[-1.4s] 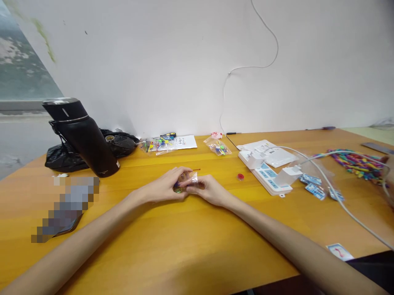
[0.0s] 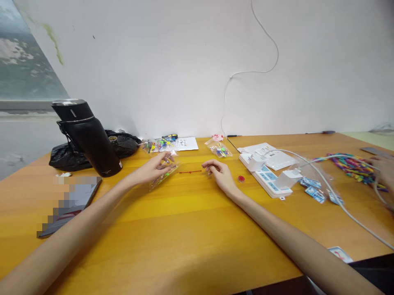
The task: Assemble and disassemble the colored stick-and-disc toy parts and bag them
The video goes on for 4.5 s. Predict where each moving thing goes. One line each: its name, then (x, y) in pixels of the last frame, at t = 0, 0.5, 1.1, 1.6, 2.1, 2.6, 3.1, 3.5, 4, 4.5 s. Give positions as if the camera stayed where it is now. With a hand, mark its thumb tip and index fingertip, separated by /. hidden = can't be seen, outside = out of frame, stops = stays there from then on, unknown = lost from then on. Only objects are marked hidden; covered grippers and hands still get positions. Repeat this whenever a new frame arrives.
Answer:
clear bag of toy parts: (164, 171) (147, 162) (145, 166) stops
red toy arrow stick: (190, 172) (190, 172) (190, 172) (190, 172) (192, 167) (186, 163) (184, 167) (183, 170) (185, 171) (186, 173)
red toy disc: (241, 179) (241, 179) (219, 178) (189, 185) (190, 177) (185, 169) (185, 169) (184, 171) (186, 172) (187, 173)
left hand: (173, 167)/(175, 160) (157, 169)/(158, 153) (170, 162)/(178, 154) (192, 188)/(192, 185) (195, 183)/(193, 178) (188, 173)/(189, 168) (188, 174)/(188, 167) (189, 175)/(188, 167) (191, 177)/(190, 170) (191, 176)/(190, 172)
right hand: (210, 167)/(203, 166) (211, 170)/(206, 168) (214, 181)/(213, 177) (201, 173)/(198, 170) (200, 170)/(202, 172) (199, 170)/(199, 172) (193, 175)/(192, 173) (193, 175)/(192, 177) (194, 177)/(194, 179) (193, 180)/(192, 177)

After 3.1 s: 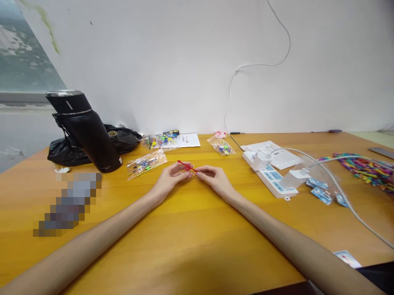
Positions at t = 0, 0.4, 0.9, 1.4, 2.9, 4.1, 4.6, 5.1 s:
red toy arrow stick: (187, 166) (186, 169) (188, 170) (188, 171) (197, 162) (189, 165) (191, 166) (190, 168)
red toy disc: (188, 168) (187, 170) (189, 170) (190, 172) (197, 163) (189, 167) stops
left hand: (190, 173)/(190, 165) (192, 173)/(191, 165) (194, 175)/(192, 168) (193, 174)/(192, 170) (188, 168)/(193, 164) (191, 170)/(189, 168) (191, 170)/(188, 168) (186, 166)/(190, 176)
right hand: (196, 174)/(194, 171) (196, 174)/(195, 176) (196, 176)/(197, 178) (195, 179)/(194, 175) (196, 172)/(194, 179) stops

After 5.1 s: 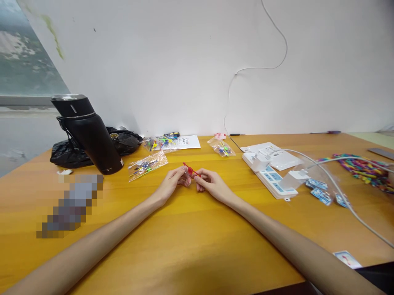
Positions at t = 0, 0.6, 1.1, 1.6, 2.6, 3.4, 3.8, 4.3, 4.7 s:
clear bag of toy parts: (148, 165) (148, 165) (148, 165) (153, 161) (181, 174) (185, 178) (190, 184) (190, 180) (179, 179)
red toy arrow stick: (191, 170) (191, 175) (194, 174) (196, 173) (195, 176) (192, 177) (185, 184) hidden hidden
red toy disc: (190, 171) (191, 176) (195, 174) (196, 173) (195, 176) (191, 177) (184, 184) hidden hidden
left hand: (187, 167)/(191, 177) (192, 174)/(191, 174) (189, 169)/(189, 170) (164, 167)/(158, 150) (192, 185)/(190, 166) (184, 189)/(185, 173) (191, 195)/(193, 178) (192, 191)/(195, 176) (188, 167)/(189, 163)
right hand: (194, 177)/(193, 180) (191, 181)/(190, 178) (194, 179)/(194, 174) (194, 178)/(195, 174) (199, 178)/(197, 174) (197, 175)/(196, 175) (193, 184)/(190, 181) (198, 175)/(191, 176) (206, 165)/(201, 164)

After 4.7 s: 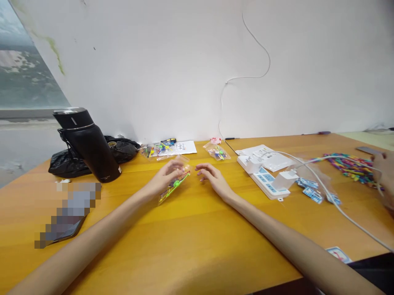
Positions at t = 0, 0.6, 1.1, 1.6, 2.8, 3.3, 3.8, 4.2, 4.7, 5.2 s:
clear bag of toy parts: (174, 184) (180, 189) (182, 182) (184, 180) (190, 172) (218, 147) stops
left hand: (184, 172)/(184, 168) (182, 164)/(192, 159) (187, 172)/(186, 163) (180, 162)/(187, 161) (173, 166)/(180, 167) (177, 167)/(183, 170) (177, 168)/(183, 170) (179, 170)/(183, 171) (176, 180)/(177, 184) (155, 169)/(154, 158)
right hand: (201, 170)/(197, 169) (188, 191)/(186, 182) (191, 186)/(191, 180) (191, 184)/(190, 177) (200, 173)/(195, 167) (221, 141)/(222, 148) (226, 143)/(225, 144) (220, 156)/(216, 153) (208, 176)/(204, 177) (209, 176)/(204, 177)

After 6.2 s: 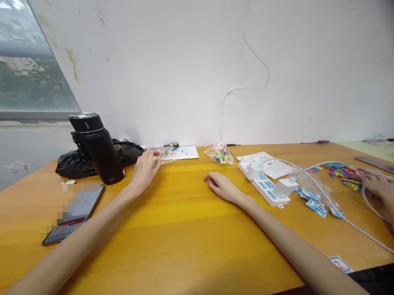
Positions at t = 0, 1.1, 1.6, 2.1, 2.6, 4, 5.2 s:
clear bag of toy parts: (155, 156) (182, 183) (188, 189) (190, 182) (186, 180) (176, 173) (174, 173)
left hand: (159, 160)/(160, 157) (182, 193)/(181, 173) (189, 201)/(190, 178) (184, 188)/(183, 170) (186, 182)/(187, 168) (169, 173)/(173, 160) (169, 166)/(175, 154)
right hand: (210, 182)/(206, 182) (208, 183)/(200, 186) (200, 187)/(195, 185) (203, 182)/(199, 179) (199, 190)/(190, 177) (204, 187)/(200, 187) (201, 192)/(191, 188)

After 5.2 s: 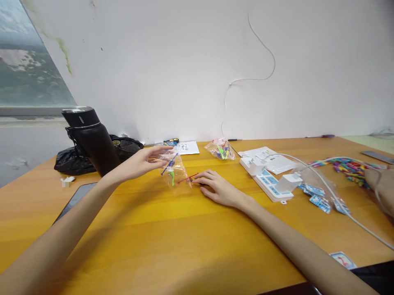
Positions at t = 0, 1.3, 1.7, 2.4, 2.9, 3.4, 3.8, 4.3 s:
clear bag of toy parts: (174, 170) (175, 173) (172, 169) (157, 165) (148, 164) (144, 166) stops
green toy arrow with disc: (172, 176) (167, 216) (167, 216) (167, 216) (167, 216) (167, 216) (176, 212) (195, 183)
yellow toy arrow with disc: hidden (210, 181) (210, 181) (210, 181) (210, 181) (209, 180) (194, 179) (199, 181)
black toy arrow with disc: hidden (203, 182) (203, 182) (203, 182) (203, 182) (203, 181) (191, 184) hidden
white toy arrow with disc: hidden (175, 183) (179, 189) (181, 191) (181, 191) (181, 191) (181, 191) hidden
blue toy arrow with disc: (171, 164) (180, 177) (179, 185) (183, 185) (183, 185) (183, 185) (183, 185) hidden
left hand: (169, 162)/(175, 150) (173, 156)/(178, 153) (166, 150)/(169, 147) (144, 164)/(147, 156) (153, 172)/(157, 159) (171, 196)/(169, 184) (171, 216)/(174, 213) (198, 186)/(196, 188)
right hand: (202, 188)/(192, 184) (185, 218)/(171, 216) (185, 215)/(170, 211) (187, 209)/(175, 206) (191, 203)/(178, 203) (207, 180)/(206, 176) (199, 183)/(195, 177) (196, 189)/(196, 184)

